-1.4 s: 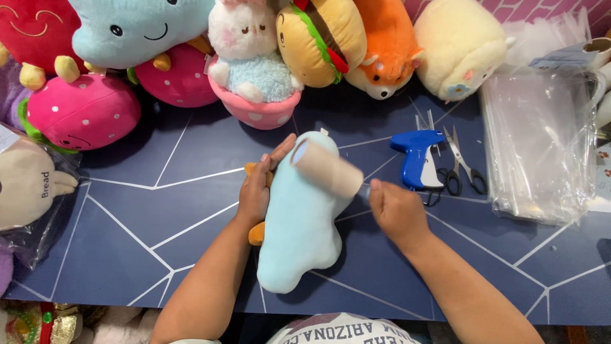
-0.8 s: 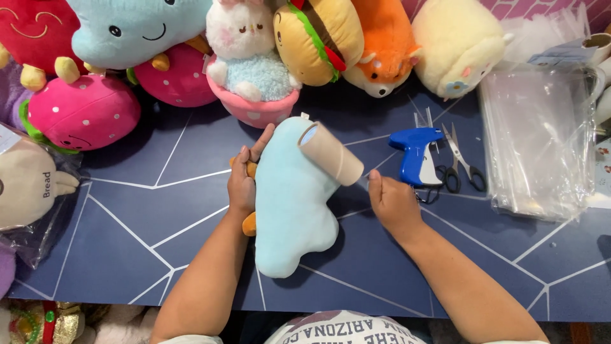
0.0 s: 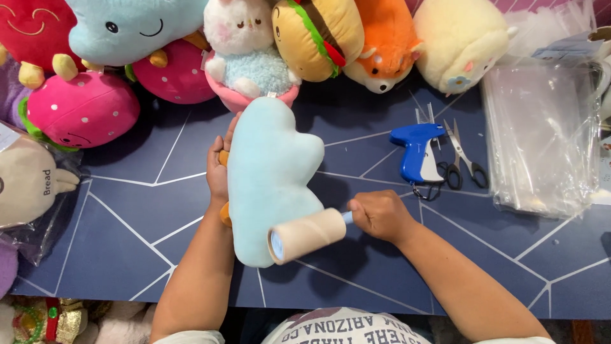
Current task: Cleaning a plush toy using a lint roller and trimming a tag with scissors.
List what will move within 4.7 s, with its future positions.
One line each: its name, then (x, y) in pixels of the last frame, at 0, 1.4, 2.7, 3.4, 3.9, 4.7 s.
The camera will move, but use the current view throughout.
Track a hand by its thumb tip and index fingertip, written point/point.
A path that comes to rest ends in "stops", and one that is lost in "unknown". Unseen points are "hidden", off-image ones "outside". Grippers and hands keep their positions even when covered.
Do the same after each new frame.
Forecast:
light blue cloud plush toy: (270, 177) (284, 218) (313, 194) (332, 199) (334, 202) (330, 198)
lint roller with blue handle: (310, 234) (346, 177) (401, 131) (455, 140) (439, 149) (378, 154)
left hand: (228, 145)/(248, 121) (248, 153)/(279, 137) (248, 201)/(259, 134) (314, 209)/(308, 165) (316, 208)/(307, 163) (319, 203)/(310, 160)
right hand: (349, 201)/(367, 219) (383, 169)/(382, 200) (353, 220)/(370, 190) (362, 224)/(394, 200) (381, 200)/(393, 195) (358, 212)/(385, 183)

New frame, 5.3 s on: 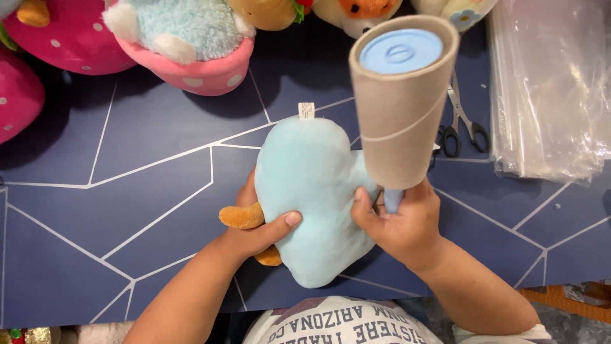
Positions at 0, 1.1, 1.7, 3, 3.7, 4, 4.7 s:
light blue cloud plush toy: (313, 199) (315, 204) (304, 191) (313, 204) (281, 165) (283, 166) (277, 163)
lint roller with blue handle: (399, 113) (452, 62) (430, 79) (436, 50) (349, 107) (366, 97) (333, 109)
left hand: (295, 210)/(284, 153) (291, 209)/(289, 161) (277, 196)/(271, 150) (281, 195)/(273, 147) (249, 158)/(239, 130) (249, 156)/(246, 125) (244, 160)/(237, 131)
right hand: (365, 192)/(387, 167) (377, 171)/(403, 162) (362, 180)/(391, 170) (372, 157)/(393, 157) (324, 205)/(358, 174) (344, 171)/(360, 174) (317, 190)/(354, 147)

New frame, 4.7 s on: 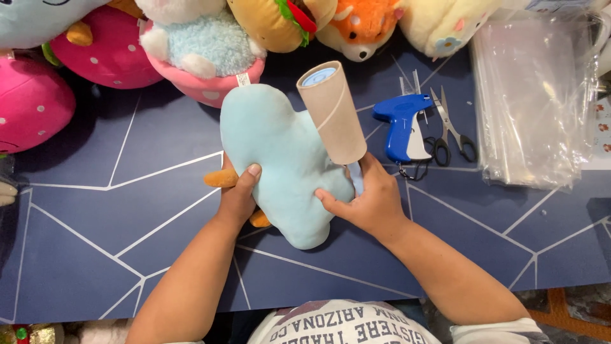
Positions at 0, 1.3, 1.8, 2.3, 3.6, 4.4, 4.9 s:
light blue cloud plush toy: (284, 166) (238, 134) (248, 139) (262, 152) (261, 151) (244, 142) (242, 138)
lint roller with blue handle: (334, 118) (279, 187) (284, 181) (311, 146) (302, 148) (306, 155) (296, 178)
left hand: (254, 162)/(248, 138) (206, 136)/(197, 114) (221, 145)/(210, 123) (246, 161)/(222, 129) (234, 146)/(221, 125) (217, 135)/(212, 108) (211, 131)/(204, 102)
right hand: (319, 191)/(353, 153) (314, 214)/(328, 208) (318, 207)/(331, 200) (332, 186)/(344, 180) (327, 189)/(338, 181) (334, 187)/(349, 184) (327, 196)/(344, 194)

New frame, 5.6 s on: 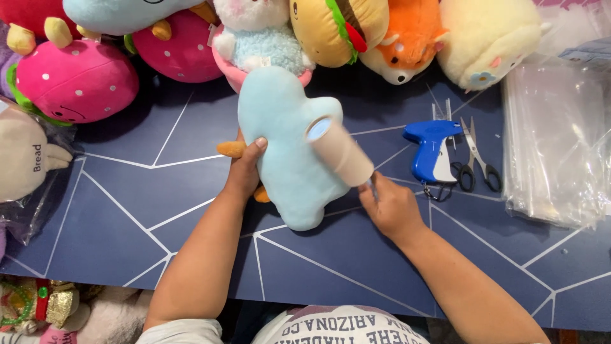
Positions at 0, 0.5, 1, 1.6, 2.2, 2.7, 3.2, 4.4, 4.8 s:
light blue cloud plush toy: (289, 148) (301, 155) (300, 157) (302, 151) (295, 153) (279, 141) (277, 140) (305, 161) (295, 151)
lint roller with blue handle: (343, 154) (360, 138) (349, 148) (309, 189) (331, 164) (327, 164) (333, 155) (345, 144) (327, 163)
left hand: (267, 139)/(259, 109) (283, 149)/(273, 123) (285, 152)/(273, 121) (279, 147)/(269, 122) (277, 146)/(269, 121) (255, 131)/(247, 107) (252, 135)/(245, 107) (292, 166)/(274, 120) (273, 148)/(263, 121)
right hand: (360, 186)/(369, 186) (373, 178)/(376, 178) (364, 188)/(371, 185) (340, 212)/(353, 207) (354, 196)/(363, 190) (349, 193)/(364, 195) (353, 187)/(362, 185) (357, 184)/(363, 178) (347, 198)/(359, 194)

